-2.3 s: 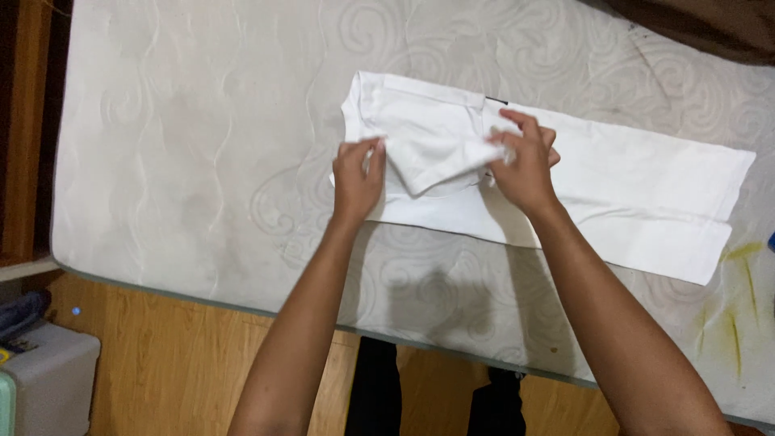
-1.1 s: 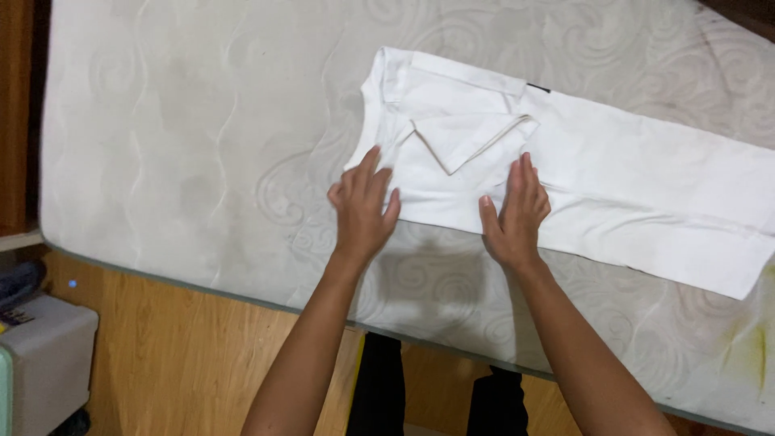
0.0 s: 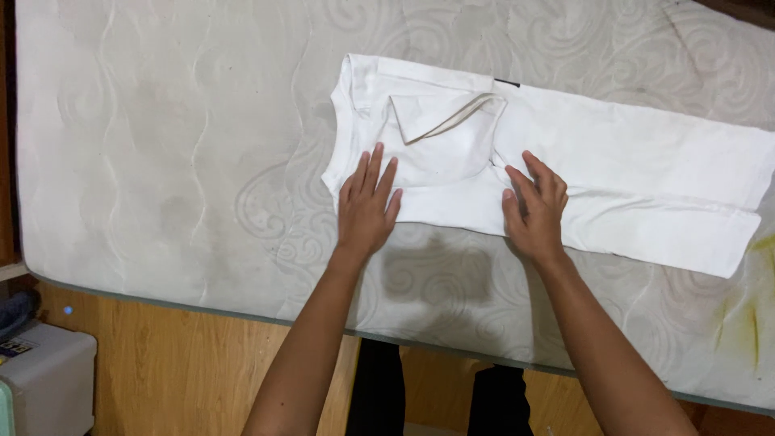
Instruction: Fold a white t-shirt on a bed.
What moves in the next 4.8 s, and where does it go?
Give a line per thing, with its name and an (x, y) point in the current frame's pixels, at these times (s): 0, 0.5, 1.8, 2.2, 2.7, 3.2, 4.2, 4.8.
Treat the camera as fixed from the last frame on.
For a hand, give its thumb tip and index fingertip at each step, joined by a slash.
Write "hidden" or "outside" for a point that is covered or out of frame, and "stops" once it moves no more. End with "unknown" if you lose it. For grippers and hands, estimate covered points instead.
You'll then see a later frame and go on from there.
white t-shirt: (542, 165) (539, 166) (514, 168) (519, 167) (523, 165) (519, 170) (526, 169) (532, 176)
left hand: (397, 192)/(391, 158) (391, 190)/(387, 157) (344, 221)/(333, 223) (386, 189)/(381, 164) (396, 166)/(418, 137) (361, 209)/(375, 171) (398, 208)/(399, 173) (398, 215)/(403, 180)
right hand: (506, 195)/(505, 172) (519, 175)/(525, 170) (441, 210)/(447, 177) (446, 211)/(453, 178) (445, 211)/(476, 175) (438, 209)/(483, 173) (471, 213)/(481, 174) (493, 190)/(504, 148)

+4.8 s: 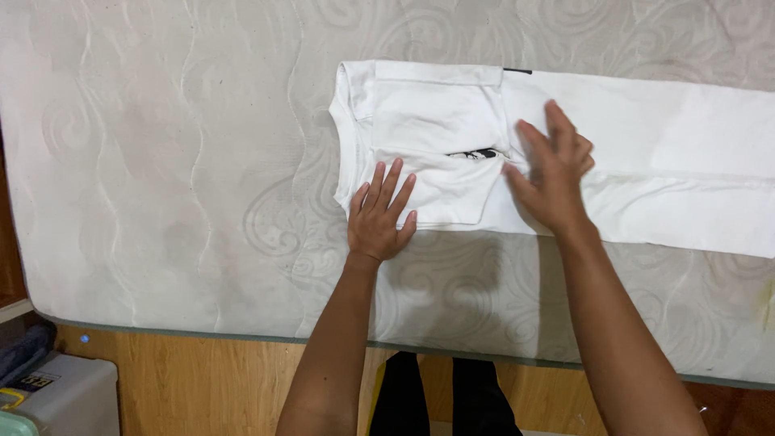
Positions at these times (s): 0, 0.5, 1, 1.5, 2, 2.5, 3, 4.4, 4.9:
left hand: (411, 212)/(413, 174) (410, 213)/(412, 178) (409, 213)/(412, 176) (409, 209)/(410, 174) (410, 210)/(410, 173) (389, 210)/(379, 171) (393, 166)/(387, 128) (440, 191)/(442, 146) (533, 158)/(517, 124)
right hand: (509, 174)/(517, 129) (500, 186)/(496, 174) (491, 207)/(457, 188) (481, 182)/(485, 161) (485, 158)/(504, 123) (484, 172)/(497, 117) (476, 168)/(489, 118) (456, 166)/(480, 123) (549, 144)/(556, 103)

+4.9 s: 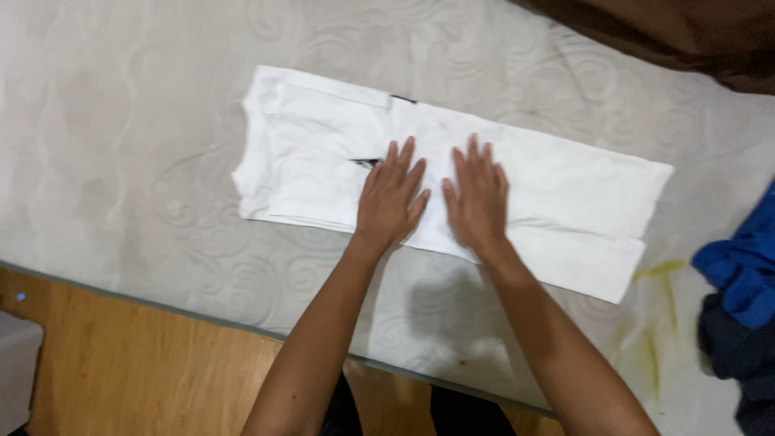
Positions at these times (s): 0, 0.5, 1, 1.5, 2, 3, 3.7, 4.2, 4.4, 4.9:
white t-shirt: (443, 179) (456, 194) (465, 203) (463, 205) (467, 208) (502, 245) (429, 226) (430, 220) stops
left hand: (428, 190)/(421, 159) (506, 187)/(506, 149) (601, 301)/(620, 268) (605, 310)/(612, 276) (605, 317)/(627, 283) (635, 380)/(666, 341) (441, 297)/(438, 287) (423, 291)/(411, 279) (417, 282)/(413, 280) (412, 291)/(391, 273)
right hand: (445, 181)/(457, 147) (600, 219)/(624, 187) (641, 256)/(633, 221) (668, 271)/(665, 235) (660, 256)/(626, 226) (700, 297)/(693, 271) (481, 228)/(470, 218) (475, 229)/(482, 195) (490, 248)/(496, 218) (492, 247)/(499, 213)

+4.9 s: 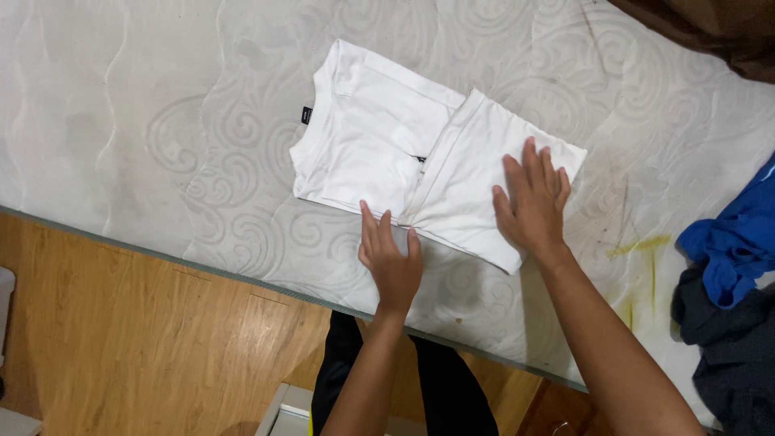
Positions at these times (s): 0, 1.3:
white t-shirt: (434, 155) (459, 141)
left hand: (412, 233)/(391, 214) (420, 174)/(408, 147)
right hand: (497, 192)/(507, 158) (516, 139)/(533, 130)

